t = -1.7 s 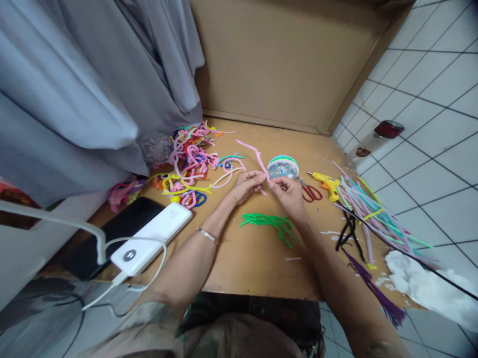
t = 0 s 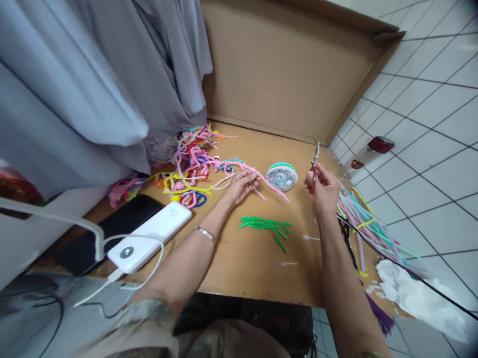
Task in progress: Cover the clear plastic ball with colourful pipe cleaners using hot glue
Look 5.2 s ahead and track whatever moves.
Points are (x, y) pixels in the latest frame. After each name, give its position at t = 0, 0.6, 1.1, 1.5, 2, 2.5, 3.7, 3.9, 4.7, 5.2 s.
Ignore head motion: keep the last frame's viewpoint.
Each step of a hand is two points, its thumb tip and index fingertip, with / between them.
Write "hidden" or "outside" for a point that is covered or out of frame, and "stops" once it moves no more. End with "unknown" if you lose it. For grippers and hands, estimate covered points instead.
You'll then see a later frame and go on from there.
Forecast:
red-handled scissors: (314, 168) (271, 187) (271, 188) (271, 188) (273, 189) (272, 189) (273, 190) stops
left hand: (260, 174)/(257, 177) (260, 172)/(256, 176) (260, 174)/(258, 176) (258, 170)/(257, 175) (260, 171)/(258, 176) (264, 173)/(261, 178) (266, 179)/(264, 183) (266, 179)/(262, 182) (268, 181)/(263, 184) (269, 183)/(265, 186)
right hand: (308, 172)/(308, 163) (271, 193)/(273, 179) (271, 192)/(272, 181) (272, 192)/(272, 183) (272, 194)/(272, 188) stops

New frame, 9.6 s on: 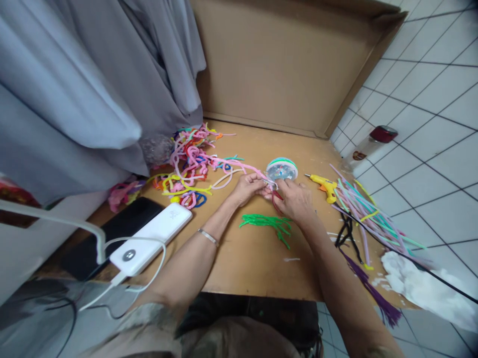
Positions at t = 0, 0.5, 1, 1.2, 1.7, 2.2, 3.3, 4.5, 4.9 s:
red-handled scissors: (275, 191) (278, 189) (309, 185) (309, 189) (306, 199) stops
left hand: (270, 184)/(267, 184) (269, 181)/(265, 183) (261, 174)/(258, 177) (261, 174)/(258, 176) (261, 172)/(257, 175) (253, 170)/(246, 173) (250, 166)/(247, 169) (256, 167)/(252, 172) (249, 162)/(244, 169)
right hand: (271, 192)/(276, 188) (273, 189)/(276, 186) (308, 189)/(313, 190) (310, 192)/(312, 195) (298, 178)/(292, 177) (257, 186)/(255, 191) (265, 193)/(263, 197) (268, 199)/(268, 202) (270, 194)/(267, 199)

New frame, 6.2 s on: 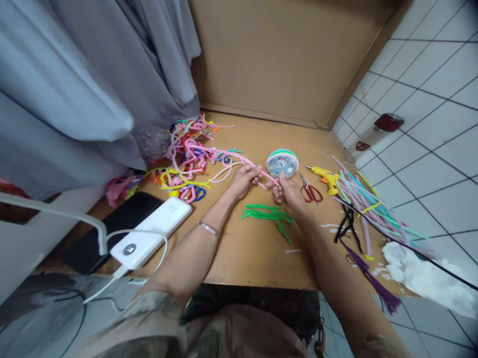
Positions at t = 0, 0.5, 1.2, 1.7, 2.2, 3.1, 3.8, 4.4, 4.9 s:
long pink pipe cleaner: (246, 160) (248, 162) (247, 160) (250, 163) (261, 165) (285, 171) (277, 184) stops
left hand: (266, 168)/(259, 175) (261, 161)/(256, 171) (261, 159)/(258, 168) (240, 151)/(239, 157) (232, 148)/(237, 158) (255, 158)/(250, 161) (277, 173)/(274, 170) (283, 176)/(280, 176) (249, 151)/(247, 159)
right hand: (279, 170)/(269, 186) (273, 176)/(272, 189) (274, 180)/(280, 191) (293, 171)/(299, 185) (319, 163)/(320, 177) (344, 167)/(343, 168) (291, 171)/(286, 172) (282, 176)/(276, 177) (284, 173)/(285, 174)

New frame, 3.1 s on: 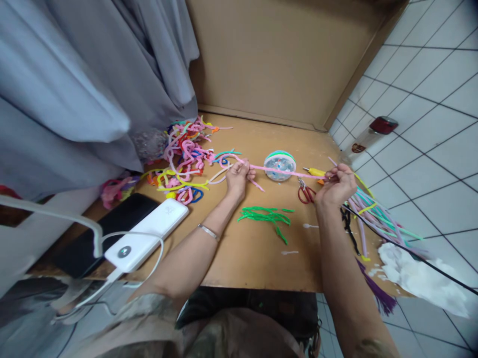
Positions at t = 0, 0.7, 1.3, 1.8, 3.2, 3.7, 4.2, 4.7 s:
long pink pipe cleaner: (282, 172) (274, 185) (277, 185) (276, 183) (270, 168) (276, 170) (277, 172) (280, 173)
left hand: (252, 160)/(247, 163) (274, 174)/(271, 171) (280, 178)/(277, 177) (246, 153)/(244, 160) (249, 164)/(248, 164) (258, 163)/(253, 169) (257, 162)/(257, 169) (263, 172)/(256, 182)
right hand: (340, 168)/(339, 170) (288, 172)/(283, 173) (279, 177)/(273, 178) (281, 174)/(282, 175) (292, 169)/(297, 175) (301, 165)/(304, 170) stops

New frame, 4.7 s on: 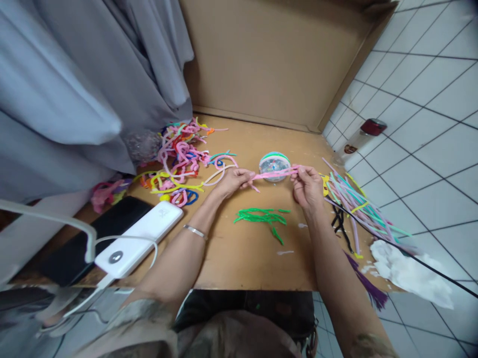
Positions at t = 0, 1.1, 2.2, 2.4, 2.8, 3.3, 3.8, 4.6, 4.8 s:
long pink pipe cleaner: (274, 174) (271, 172) (273, 173) (275, 172) (276, 172) (274, 159) stops
left hand: (258, 173)/(251, 183) (253, 170)/(247, 175) (251, 169)/(247, 178) (254, 170)/(252, 173) (257, 171)/(254, 176) (254, 158)/(249, 159) (257, 150)/(254, 155) (259, 156)/(256, 163) (259, 159)/(256, 165)
right hand: (297, 165)/(299, 170) (293, 168)/(301, 174) (297, 169)/(297, 168) (298, 169)/(301, 168) (300, 170)/(303, 167) (298, 163)/(293, 164) (303, 159)/(297, 162) (296, 166)/(292, 170) (293, 168)/(289, 172)

